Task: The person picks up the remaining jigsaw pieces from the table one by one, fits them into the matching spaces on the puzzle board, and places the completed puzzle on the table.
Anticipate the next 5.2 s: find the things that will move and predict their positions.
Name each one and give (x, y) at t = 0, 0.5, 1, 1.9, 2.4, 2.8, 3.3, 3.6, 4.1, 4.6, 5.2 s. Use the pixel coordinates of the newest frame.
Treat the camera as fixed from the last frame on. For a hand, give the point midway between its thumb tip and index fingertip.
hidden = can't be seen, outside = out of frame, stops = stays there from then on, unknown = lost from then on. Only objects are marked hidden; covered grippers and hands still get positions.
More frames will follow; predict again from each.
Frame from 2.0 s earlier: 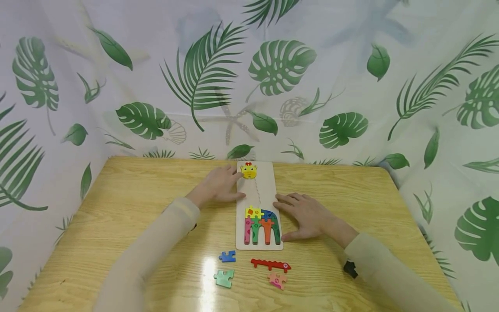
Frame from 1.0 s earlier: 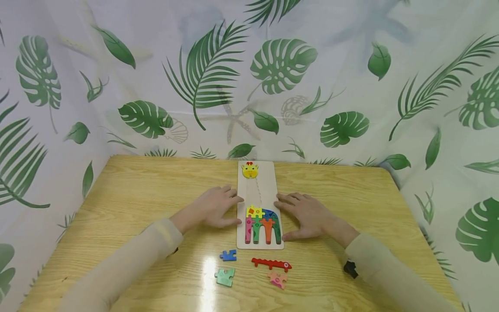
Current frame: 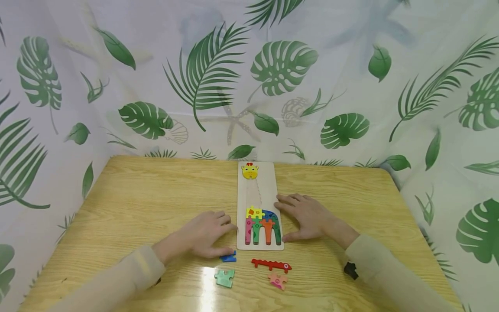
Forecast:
small blue jigsaw piece: (229, 257) (229, 257) (229, 255) (225, 248) (222, 242) stops
left hand: (245, 231) (245, 242) (242, 244) (235, 239) (231, 235) (235, 232) (233, 231) stops

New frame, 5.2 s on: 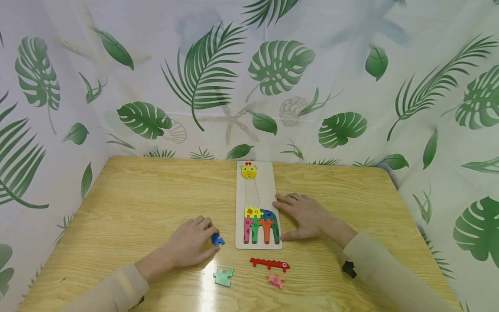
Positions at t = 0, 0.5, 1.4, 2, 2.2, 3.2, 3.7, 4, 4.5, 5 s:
small blue jigsaw piece: (218, 240) (215, 240) (215, 240) (215, 240) (215, 239) (221, 230) (223, 224) (226, 221) (231, 215) (236, 208)
left hand: (229, 233) (228, 233) (225, 234) (227, 232) (227, 231) (233, 224) (235, 218) (237, 215) (242, 210) (246, 204)

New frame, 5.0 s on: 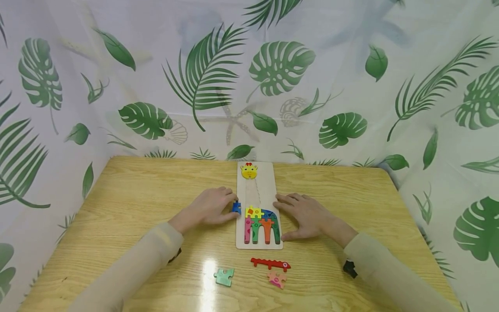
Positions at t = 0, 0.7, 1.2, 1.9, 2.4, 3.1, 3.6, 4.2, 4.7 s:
small blue jigsaw piece: (236, 208) (245, 197) (247, 189) (246, 185) (248, 183) stops
left hand: (247, 204) (254, 194) (256, 188) (255, 185) (256, 184) stops

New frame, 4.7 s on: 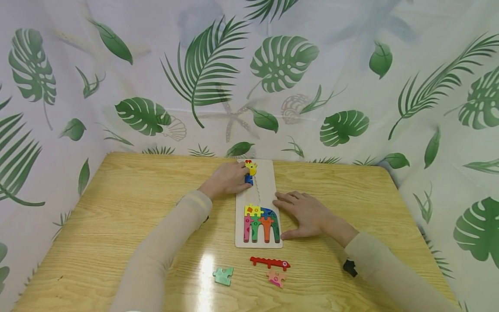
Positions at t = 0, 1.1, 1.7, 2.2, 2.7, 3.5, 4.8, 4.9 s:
left hand: (256, 179) (256, 179) (257, 181) (262, 189) (265, 196) (272, 213) (280, 251) (280, 254)

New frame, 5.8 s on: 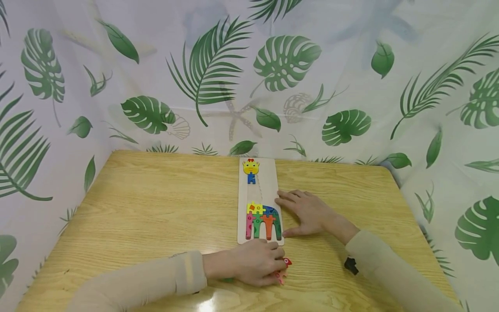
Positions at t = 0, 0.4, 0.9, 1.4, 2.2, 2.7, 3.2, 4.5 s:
pink jigsaw piece: (279, 277) (279, 277) (278, 277) (275, 280) (260, 278) (259, 276) stops
long red jigsaw piece: (287, 262) (287, 262) (285, 263) (282, 264) (272, 260) stops
left hand: (286, 265) (286, 266) (285, 267) (282, 269) (270, 268) (268, 265) (266, 267) (263, 267)

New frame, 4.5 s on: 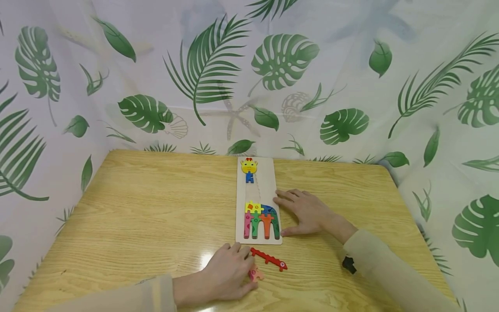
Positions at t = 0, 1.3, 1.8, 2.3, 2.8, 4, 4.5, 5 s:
pink jigsaw piece: (255, 274) (255, 272) (253, 270) (253, 265) (250, 260) (247, 237) (246, 228) (246, 218)
left hand: (261, 266) (261, 262) (261, 259) (259, 253) (257, 250) (255, 230) (254, 223) (253, 213)

